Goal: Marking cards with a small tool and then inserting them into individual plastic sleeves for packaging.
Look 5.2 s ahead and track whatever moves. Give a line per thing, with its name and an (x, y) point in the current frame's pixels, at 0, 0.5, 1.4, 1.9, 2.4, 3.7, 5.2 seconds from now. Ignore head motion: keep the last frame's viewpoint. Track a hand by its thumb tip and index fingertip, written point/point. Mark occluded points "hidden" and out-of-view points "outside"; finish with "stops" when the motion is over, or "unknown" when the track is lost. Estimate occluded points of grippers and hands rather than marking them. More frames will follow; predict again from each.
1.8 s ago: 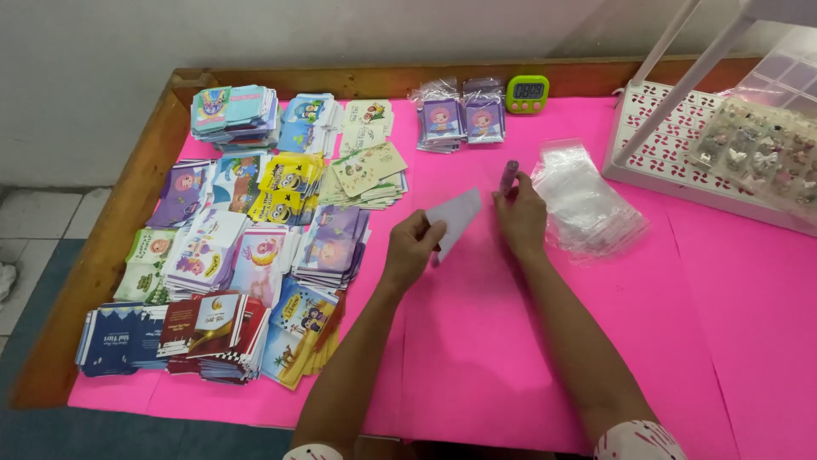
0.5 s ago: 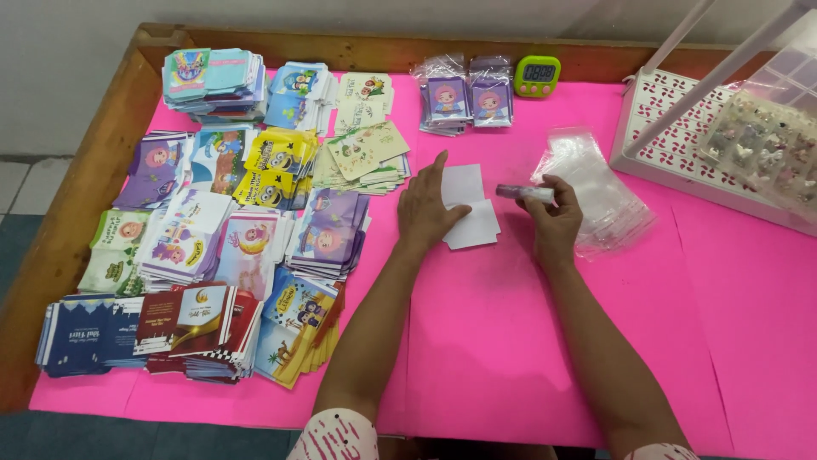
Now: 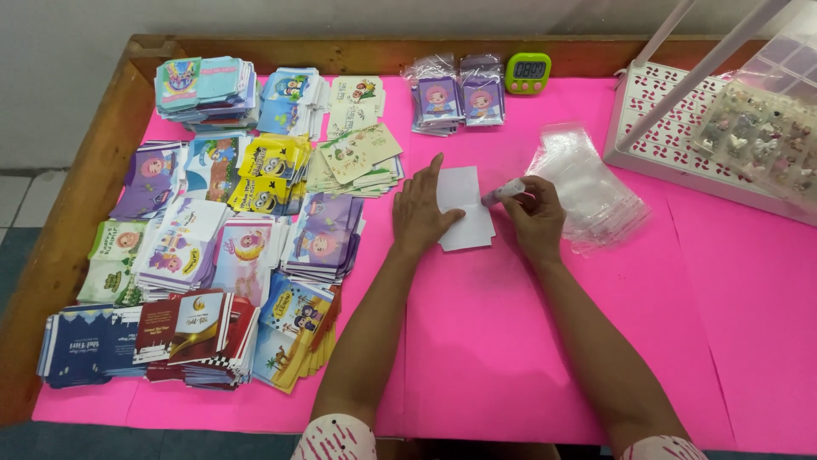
small purple glue stick: (506, 192) (493, 191) (492, 200) (497, 209) (498, 219) (456, 236) (493, 232)
left hand: (459, 215)/(440, 154) (460, 214)/(449, 173) (458, 213)/(459, 199) stops
right hand: (503, 197)/(523, 179) (493, 196)/(505, 175) (490, 207)/(501, 183) (496, 218)/(505, 193) (495, 229)/(506, 206) (456, 245)/(460, 219) (492, 239)/(494, 214)

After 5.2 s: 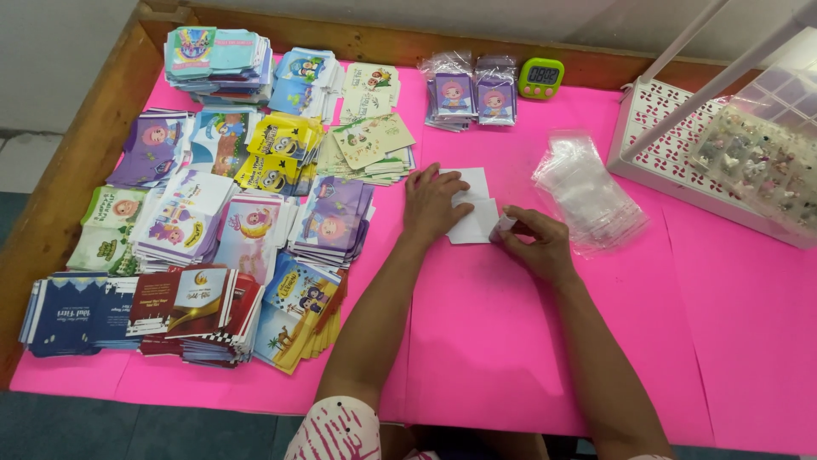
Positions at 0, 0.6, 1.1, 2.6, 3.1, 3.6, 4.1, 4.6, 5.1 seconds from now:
small purple glue stick: (503, 226) (518, 233) (535, 207) stops
left hand: (469, 206)/(467, 189) (466, 204)/(466, 187) (466, 203)/(466, 188) (479, 216)/(487, 197) (478, 214)/(492, 215) (474, 212)/(490, 205) (483, 219)/(489, 205) (485, 218)/(486, 207) (482, 236)/(488, 204)
right hand: (502, 232)/(507, 208) (513, 244)/(517, 216) (527, 214)/(549, 199) (502, 232)/(500, 221) (499, 237)/(494, 229) (490, 248)/(493, 239) (485, 238)/(484, 236) (487, 237)/(486, 233) (490, 231)/(484, 228)

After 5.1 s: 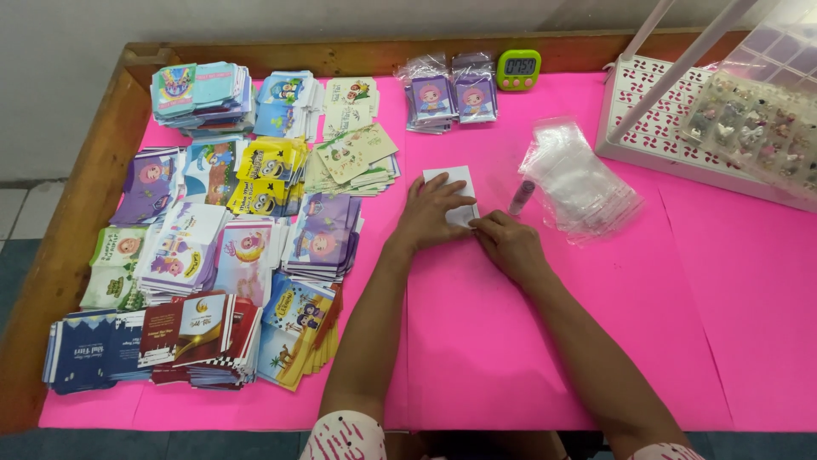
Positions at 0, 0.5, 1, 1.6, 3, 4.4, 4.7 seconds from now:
purple cartoon card envelope with white back: (454, 201) (454, 203) (452, 200) (456, 200) (454, 217) stops
left hand: (473, 235)/(475, 203) (464, 241)/(460, 186) (447, 243)/(445, 191) (449, 197)/(432, 167) (426, 207)/(445, 187) (444, 203)/(452, 202) (449, 204)/(463, 202)
right hand: (480, 230)/(474, 227) (476, 232)/(471, 233) (475, 239)/(468, 234) (471, 243)/(467, 235) (466, 242)/(469, 227) stops

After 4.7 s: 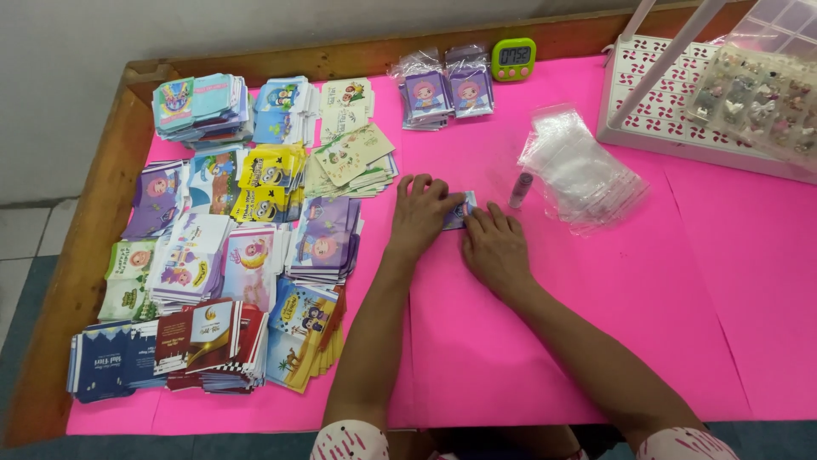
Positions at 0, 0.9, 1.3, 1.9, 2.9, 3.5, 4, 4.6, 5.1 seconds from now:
left hand: (448, 200)/(462, 198) (455, 202)/(468, 194) (440, 200)/(442, 202) (419, 202)/(424, 198) unknown
right hand: (467, 234)/(466, 217) (469, 234)/(466, 216) (467, 234)/(465, 219) (468, 231)/(466, 218) (464, 233)/(465, 220) (466, 232)/(468, 219) (470, 232)/(471, 218) (469, 232)/(475, 221) (512, 208)/(550, 175)

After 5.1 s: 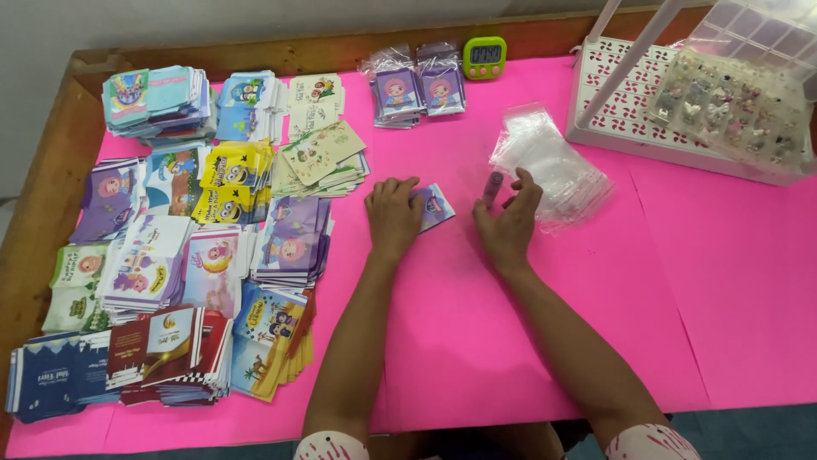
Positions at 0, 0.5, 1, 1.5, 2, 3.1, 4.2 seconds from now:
purple cartoon card envelope with white back: (431, 207) (426, 191) (431, 174) (419, 177) (418, 181) (408, 180) (421, 190)
small purple glue stick: (492, 189) (474, 156) stops
clear plastic sleeve: hidden hidden hidden hidden (501, 185) (429, 209) (450, 208)
left hand: (419, 197)/(416, 183) (418, 179)/(418, 179) (426, 178)/(429, 176) (414, 182)/(419, 183) (415, 196)/(419, 191) (408, 187)/(408, 192) (422, 200)/(419, 201)
right hand: (482, 205)/(518, 172) (464, 169)/(475, 152) (468, 172)/(485, 146) (502, 193)/(511, 178) (483, 203)/(482, 201) (439, 216)/(437, 221) (471, 195)/(485, 183)

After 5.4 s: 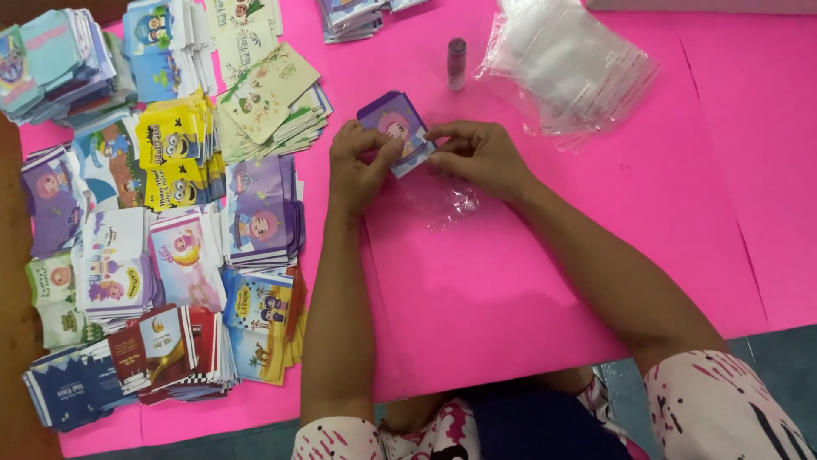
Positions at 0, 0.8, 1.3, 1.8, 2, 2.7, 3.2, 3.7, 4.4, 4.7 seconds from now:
purple cartoon card envelope with white back: (397, 132) (406, 137) (397, 119) (396, 123) (380, 108) (386, 118) (390, 121) (394, 127) stops
clear plastic sleeve: (440, 189) (434, 166) (414, 176) (432, 187) (437, 184) (433, 190) (441, 189) stops
left hand: (402, 139)/(394, 157) (407, 159)/(402, 158) (413, 155)/(404, 148) (406, 151)/(403, 145) (397, 146)/(389, 127) (400, 151)/(390, 135) (398, 154)/(390, 145) (401, 157)/(392, 142) (401, 159)/(364, 89) (399, 155)/(367, 92)
right hand: (433, 161)/(425, 135) (443, 135)/(472, 81) (431, 155)/(429, 151) (432, 152)/(427, 146) (432, 148)/(431, 141) (426, 156)/(431, 150) (431, 146)/(429, 147) (430, 141)/(428, 136) stops

